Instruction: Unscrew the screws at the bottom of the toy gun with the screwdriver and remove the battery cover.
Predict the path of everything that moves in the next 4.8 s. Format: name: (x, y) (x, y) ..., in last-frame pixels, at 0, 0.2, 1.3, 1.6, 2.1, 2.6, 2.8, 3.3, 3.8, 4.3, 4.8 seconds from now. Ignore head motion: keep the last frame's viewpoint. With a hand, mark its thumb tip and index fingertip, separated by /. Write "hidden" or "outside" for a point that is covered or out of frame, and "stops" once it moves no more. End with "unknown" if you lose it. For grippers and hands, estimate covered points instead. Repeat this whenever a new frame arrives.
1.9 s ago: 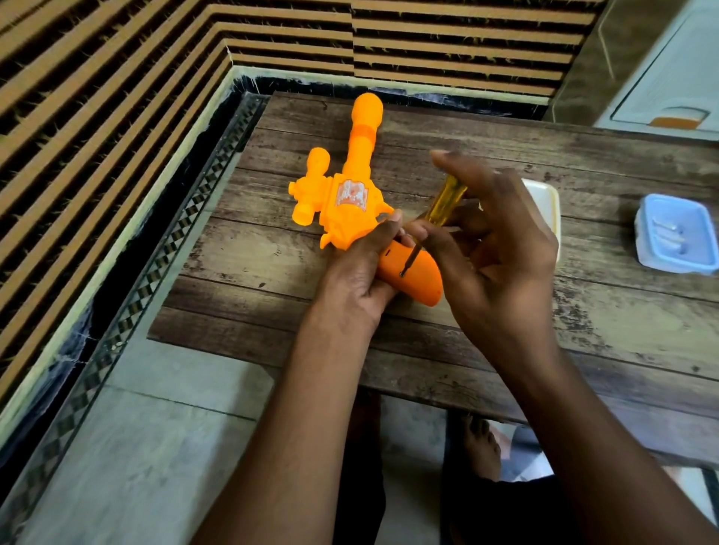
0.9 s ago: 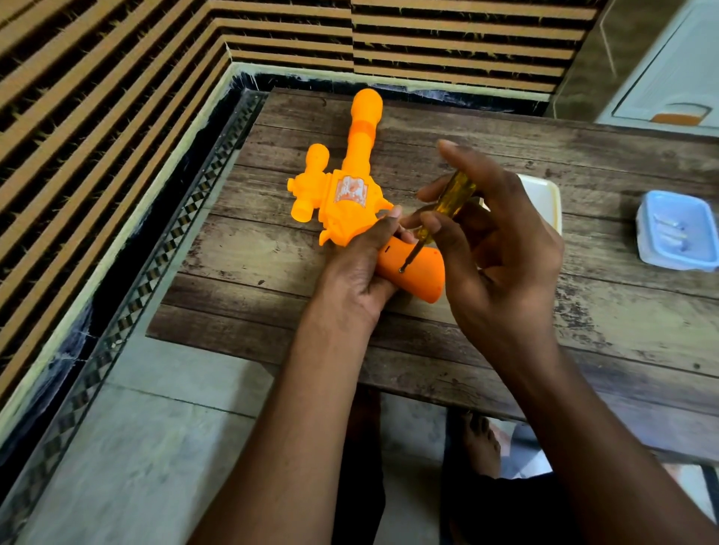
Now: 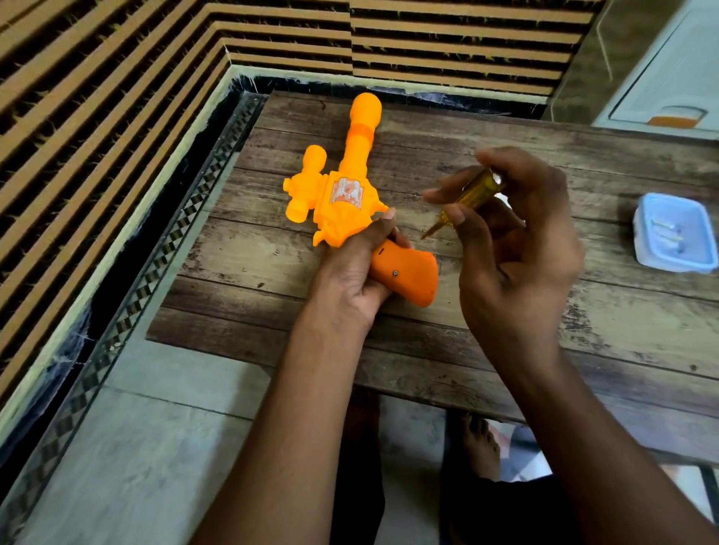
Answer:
orange toy gun: (346, 206) (332, 206) (336, 183) (415, 174) (401, 163) (361, 178) (346, 197) (351, 212) (349, 212) (349, 227) (348, 220)
yellow screwdriver: (463, 203) (443, 213) (409, 221) stops
orange battery cover: (401, 265) (382, 271) (386, 251) (385, 254) (382, 258) (380, 263) (373, 276) (382, 278) (378, 276) (386, 285) (389, 285)
small metal screw: (395, 273) (373, 279) (383, 256) hidden hidden hidden hidden hidden hidden hidden hidden
left hand: (401, 226)/(392, 228) (384, 226)/(373, 226) (370, 222)/(371, 201) (435, 231)/(425, 198) (417, 212)/(415, 194) (373, 213)/(381, 199) (361, 239)/(365, 221) (372, 244)/(377, 226) (367, 241)/(371, 225) (384, 252)/(373, 237) (401, 249)/(379, 236)
right hand: (463, 208)/(479, 167) (453, 222)/(433, 200) (430, 221)/(411, 215) (412, 261)/(386, 248) (415, 266)/(397, 250) (466, 302)/(471, 308) (474, 322)/(476, 323) (470, 333)/(473, 327) (474, 332)/(477, 325) (486, 306)/(472, 315) (404, 333)/(405, 281)

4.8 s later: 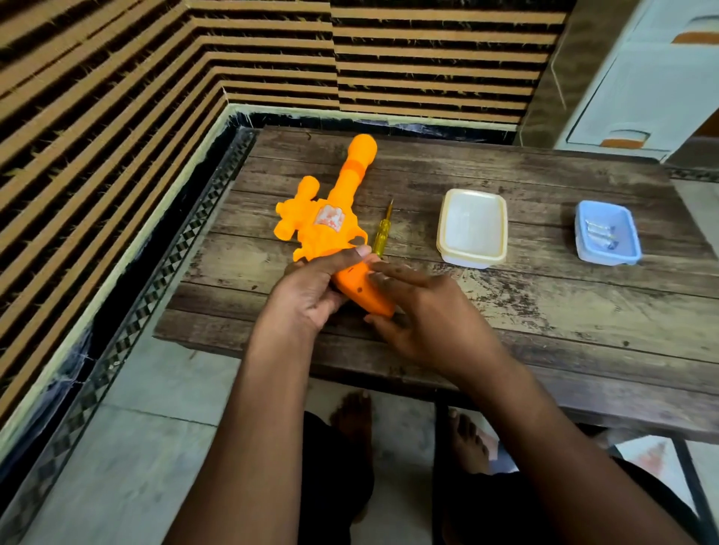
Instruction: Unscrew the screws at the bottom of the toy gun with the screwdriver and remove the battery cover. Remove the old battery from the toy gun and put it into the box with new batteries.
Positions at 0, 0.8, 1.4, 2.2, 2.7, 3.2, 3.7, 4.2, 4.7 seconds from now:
orange toy gun: (327, 228) (334, 223) (325, 224) (324, 227) (314, 226) (309, 225) (311, 223) stops
yellow screwdriver: (383, 230) (383, 230) (383, 230) (383, 230) (383, 230) (376, 235) (402, 234) (385, 246) (386, 242)
orange battery cover: (366, 285) (360, 272) (435, 274) (477, 308) (456, 305) (434, 301) stops
white, black and orange battery: hidden hidden (368, 278) (364, 278) (350, 281) (342, 281) (350, 276) stops
white, black and orange battery: hidden hidden (362, 285) (358, 286) (344, 288) (335, 288) (344, 284) stops
left hand: (371, 250)/(356, 243) (361, 231)/(358, 237) (356, 243)/(353, 240) (355, 247)/(355, 245) (340, 245)/(341, 241) (327, 244)/(333, 240) (329, 243)/(335, 240) (339, 241)/(340, 237) (338, 243)/(342, 238)
right hand: (376, 320)/(376, 277) (386, 308)/(385, 290) (452, 282)/(449, 280) (486, 321)/(473, 310) (416, 282)/(408, 274) (398, 254)/(389, 252) (433, 229)/(421, 226) (414, 236)/(403, 233) (401, 243)/(394, 230)

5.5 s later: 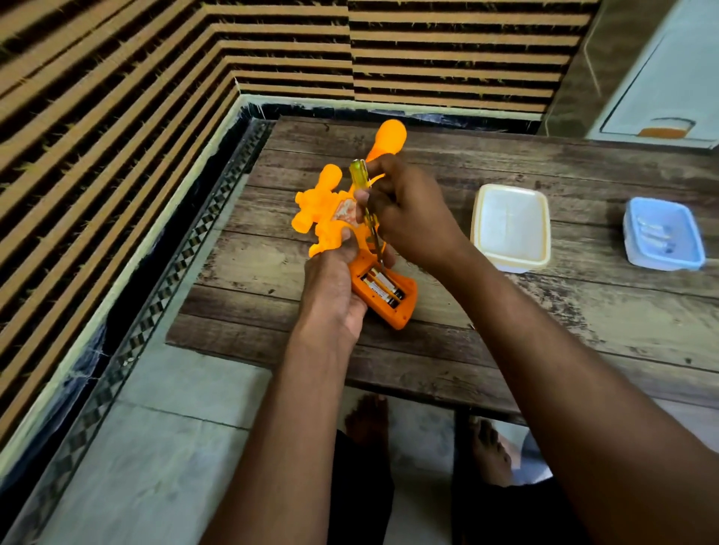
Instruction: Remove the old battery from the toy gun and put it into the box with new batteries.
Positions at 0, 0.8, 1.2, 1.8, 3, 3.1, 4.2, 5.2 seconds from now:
yellow screwdriver: (367, 208) (362, 210) (374, 195) (392, 251) (395, 191) (399, 199) (417, 245) (440, 256)
white, black and orange battery: (389, 284) (396, 284) (398, 276) hidden (392, 222) (400, 224) stops
white, black and orange battery: (381, 291) (389, 293) (387, 291) (385, 294) (373, 290) (374, 289) (373, 289) (368, 283)
left hand: (358, 228)/(371, 220) (339, 230)/(373, 233) (339, 229)/(367, 232) (338, 230)/(367, 236) (324, 228)/(344, 236) (324, 227)/(345, 235) (325, 228)/(354, 236) (320, 230)/(349, 238)
right hand: (367, 190)/(362, 180) (361, 191)/(352, 182) (369, 178)/(363, 174) (377, 270)/(399, 274) (389, 202)/(408, 217) (388, 210)/(410, 234) (419, 240)/(422, 230) (437, 255)/(445, 245)

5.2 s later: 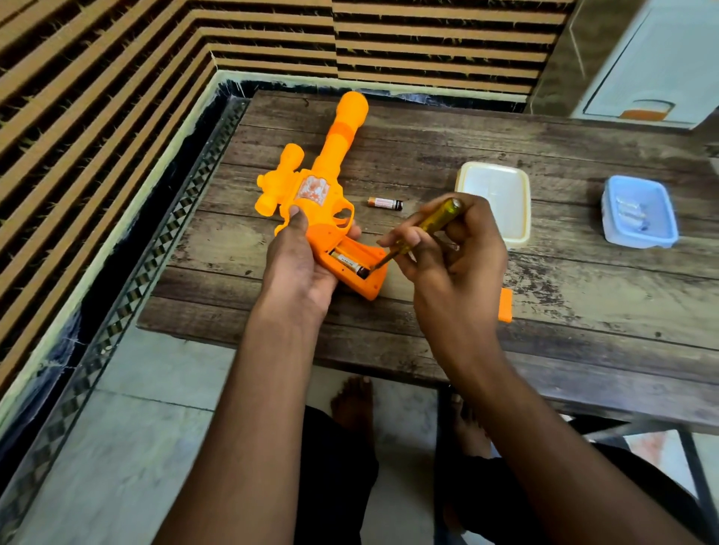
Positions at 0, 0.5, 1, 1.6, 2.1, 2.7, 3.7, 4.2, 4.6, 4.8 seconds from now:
orange toy gun: (313, 200) (314, 200) (315, 200) (309, 197) (299, 186) (300, 185) (316, 156) (393, 162) (367, 145) (322, 144)
yellow screwdriver: (419, 231) (432, 209) (377, 250) (380, 205) (378, 198) hidden (364, 153) stops
white, black and orange battery: (349, 263) (356, 257) (356, 264) (370, 219) (367, 207) (377, 210) stops
white, black and orange battery: hidden hidden hidden hidden hidden (334, 262) hidden hidden hidden (380, 230)
left hand: (298, 208)/(329, 217) (301, 208)/(333, 214) (300, 206)/(335, 214) (297, 202)/(313, 209) (283, 193)/(300, 193) (284, 190)/(299, 193) (321, 177)/(336, 194) (425, 191)/(382, 160) (385, 163)/(354, 152) (333, 163)/(291, 159)
right hand: (417, 231)/(425, 220) (434, 203)/(452, 193) (360, 277)/(370, 250) (392, 221)/(388, 219) (379, 211)/(383, 211) (370, 157)/(364, 158) (350, 209)/(347, 236) (379, 236)/(360, 218) (367, 252)/(357, 234) (387, 241)/(372, 219)

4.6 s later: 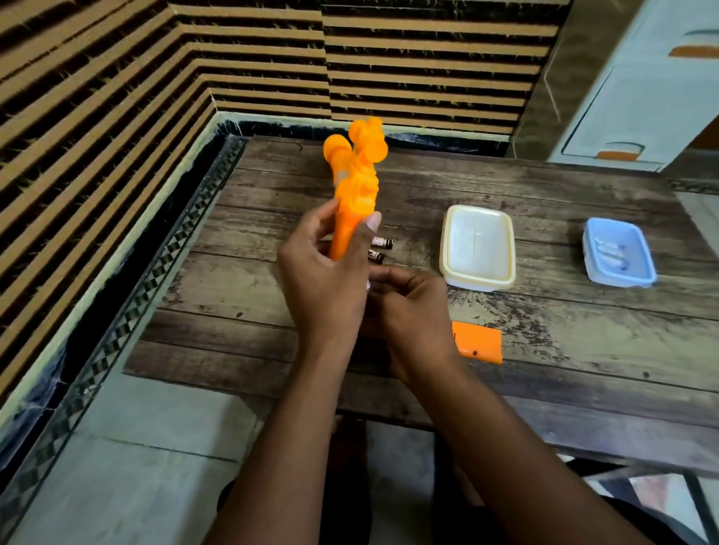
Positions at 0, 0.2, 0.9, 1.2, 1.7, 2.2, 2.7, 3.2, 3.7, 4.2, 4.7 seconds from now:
orange toy gun: (356, 193) (313, 192) (277, 252) stops
white, black and orange battery: hidden (370, 271) (357, 266) (357, 264) (365, 258) stops
white plastic container: (479, 248) (479, 248) (479, 248) (479, 248) (479, 248) (483, 247) (495, 219) (503, 222) (507, 213) (509, 219) (480, 235)
translucent yellowish lid: (479, 244) (479, 244) (479, 244) (479, 244) (479, 244) (482, 240) (485, 206) (485, 217) (499, 192) (504, 191) (473, 187)
left hand: (374, 212)/(344, 201) (323, 212)/(283, 207) (297, 280)/(298, 282) (296, 268)/(287, 300) (305, 267)/(294, 265) (451, 294)/(486, 251) (478, 203)/(468, 191) (456, 182)/(465, 208) (478, 196)/(473, 210) (480, 199)/(488, 223) (448, 152)/(452, 216)
right hand: (358, 294)/(348, 276) (377, 282)/(362, 260) (371, 269)/(372, 257) (375, 271)/(372, 257) (418, 276)/(408, 266) (534, 261)/(512, 240) (473, 257)/(509, 181) (478, 248)/(513, 191) (478, 239)/(516, 183) (490, 249)/(528, 180) (471, 258)/(506, 195)

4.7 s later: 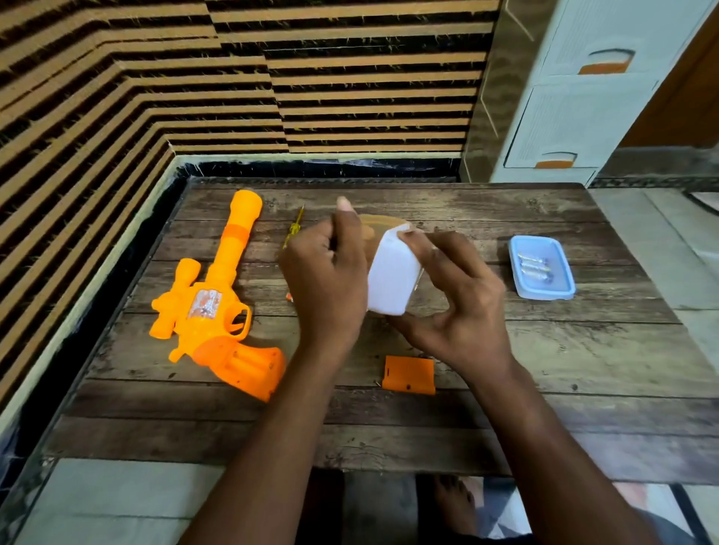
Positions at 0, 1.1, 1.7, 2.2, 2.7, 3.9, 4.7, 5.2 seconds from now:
white, black and orange battery: (308, 281) (308, 281) (308, 281) hidden hidden (454, 285) (441, 274) hidden
white, black and orange battery: (302, 291) (302, 291) (302, 291) hidden hidden (449, 302) (443, 282) hidden
white plastic container: (393, 272) (444, 279) (424, 285) (441, 290) (438, 295) (455, 299) (443, 293) (446, 296)
translucent yellowish lid: (374, 230) (398, 242) (389, 253) (389, 253) (389, 253) (389, 253) (378, 234) (456, 245)
left hand: (343, 202)/(357, 260) (387, 279)/(383, 256) (311, 317)/(324, 271) (348, 288)/(323, 258) (341, 278)/(320, 270) (439, 285)/(454, 268) (362, 259)/(373, 253) (413, 262)/(421, 270)
right hand: (391, 294)/(411, 233) (407, 314)/(475, 297) (426, 330)/(455, 320) (415, 324)/(461, 297) (483, 312)/(477, 324) (479, 317)/(484, 334) (480, 315)/(472, 323) (499, 224)/(480, 272)

